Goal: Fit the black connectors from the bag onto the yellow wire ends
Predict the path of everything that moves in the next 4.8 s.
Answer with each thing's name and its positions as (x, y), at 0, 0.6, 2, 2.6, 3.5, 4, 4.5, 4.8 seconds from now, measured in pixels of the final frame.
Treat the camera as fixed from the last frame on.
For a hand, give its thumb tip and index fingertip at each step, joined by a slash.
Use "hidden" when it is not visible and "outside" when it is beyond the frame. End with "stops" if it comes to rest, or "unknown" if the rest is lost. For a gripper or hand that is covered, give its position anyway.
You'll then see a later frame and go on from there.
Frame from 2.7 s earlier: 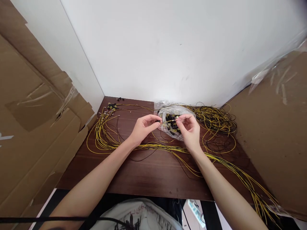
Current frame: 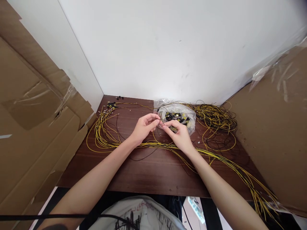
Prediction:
yellow and black wire pair with connector: (161, 123) (164, 124) (165, 122) (165, 121) (166, 125) (168, 126) (163, 119) (162, 118)
left hand: (162, 121)/(161, 120) (164, 127)/(164, 126) (162, 123)/(161, 122) (162, 122)/(162, 120) (163, 126)/(166, 124) (164, 129)/(166, 128) (158, 120)/(158, 117) (158, 119)/(158, 116)
right hand: (163, 127)/(161, 127) (165, 125)/(164, 125) (172, 121)/(169, 119) (173, 121)/(171, 117) (176, 120)/(171, 113) (184, 115)/(182, 118) (196, 115)/(198, 112) (197, 115)/(201, 106)

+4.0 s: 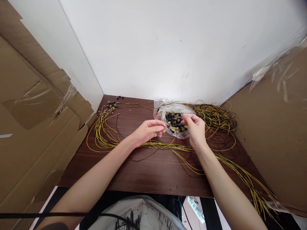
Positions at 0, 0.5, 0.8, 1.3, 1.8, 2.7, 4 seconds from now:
yellow and black wire pair with connector: (168, 126) (163, 118) (162, 117) (160, 114) (160, 115) (158, 115) (160, 117)
left hand: (165, 129)/(166, 128) (158, 119)/(159, 117) (158, 119)/(158, 116) (156, 116)/(156, 114) (155, 116)/(154, 114) (155, 115)/(153, 115) (158, 118)/(156, 115)
right hand: (184, 115)/(182, 118) (196, 115)/(199, 112) (198, 115)/(201, 106) (204, 111)/(210, 104) (190, 113)/(189, 115) (199, 109)/(198, 112) (185, 116)/(182, 111)

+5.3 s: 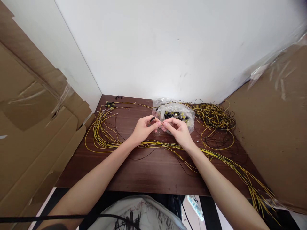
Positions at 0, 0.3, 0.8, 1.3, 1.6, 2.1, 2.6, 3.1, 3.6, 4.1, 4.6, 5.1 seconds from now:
yellow and black wire pair with connector: (161, 123) (160, 124) (163, 121) (157, 120) (157, 121) (156, 119) (157, 119) (157, 120) (160, 122) stops
left hand: (162, 124)/(161, 124) (160, 122)/(157, 123) (158, 119)/(157, 118) (153, 115)/(151, 114) (151, 112)/(148, 112) (149, 112)/(146, 110) (150, 115)/(146, 111) (152, 117)/(150, 118) (158, 121)/(156, 120) (161, 123)/(162, 120) stops
right hand: (165, 123)/(163, 125) (165, 124)/(162, 126) (172, 120)/(171, 117) (162, 130)/(156, 130) (161, 133)/(156, 133) (160, 133)/(156, 133) (163, 129)/(159, 126) (162, 126)/(159, 127) (164, 122)/(160, 124) (160, 127)/(159, 134) (161, 125)/(161, 130) (161, 126)/(162, 131)

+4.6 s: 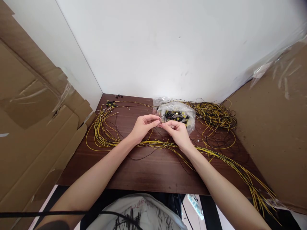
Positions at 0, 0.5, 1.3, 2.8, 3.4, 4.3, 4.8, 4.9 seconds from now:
left hand: (161, 122)/(161, 120) (163, 123)/(162, 121) (162, 123)/(162, 125) (161, 126)/(162, 119) (163, 127)/(164, 121) (161, 128)/(164, 122) (160, 123)/(158, 114) (160, 122)/(158, 114)
right hand: (162, 124)/(162, 129) (162, 125)/(162, 131) (165, 125)/(161, 122) (167, 122)/(167, 124) (169, 122)/(171, 123) (169, 123)/(165, 122) (163, 125)/(162, 123) (160, 127)/(159, 127)

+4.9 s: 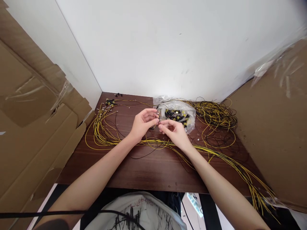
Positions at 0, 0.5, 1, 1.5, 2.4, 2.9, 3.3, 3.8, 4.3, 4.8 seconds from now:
left hand: (159, 121)/(158, 113) (156, 117)/(152, 108) (151, 113)/(147, 105) (157, 119)/(154, 108) (163, 125)/(163, 119) (162, 124)/(163, 120) (160, 121)/(161, 118) stops
right hand: (160, 126)/(159, 125) (161, 129)/(165, 134) (165, 125)/(167, 128) (171, 120)/(168, 120) (171, 118)/(168, 111) (169, 120)/(166, 118) (170, 117)/(168, 120) (170, 118)/(168, 122) (166, 122)/(165, 125) (166, 121)/(165, 125)

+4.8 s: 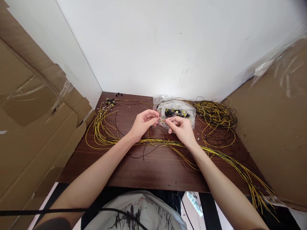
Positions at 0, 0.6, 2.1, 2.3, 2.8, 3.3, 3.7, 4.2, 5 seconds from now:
left hand: (160, 120)/(159, 117) (159, 119)/(158, 117) (160, 120)/(158, 117) (161, 121)/(158, 118) (160, 118)/(157, 117) (159, 117)/(155, 116) (162, 120)/(158, 118) (159, 119)/(157, 117) (156, 115)/(153, 112)
right hand: (166, 120)/(165, 124) (166, 121)/(166, 126) (160, 127)/(163, 132) (159, 130)/(162, 134) (166, 122)/(169, 123) (167, 122)/(168, 121) (166, 122)/(164, 124) (175, 114)/(173, 115) (169, 117)/(167, 119)

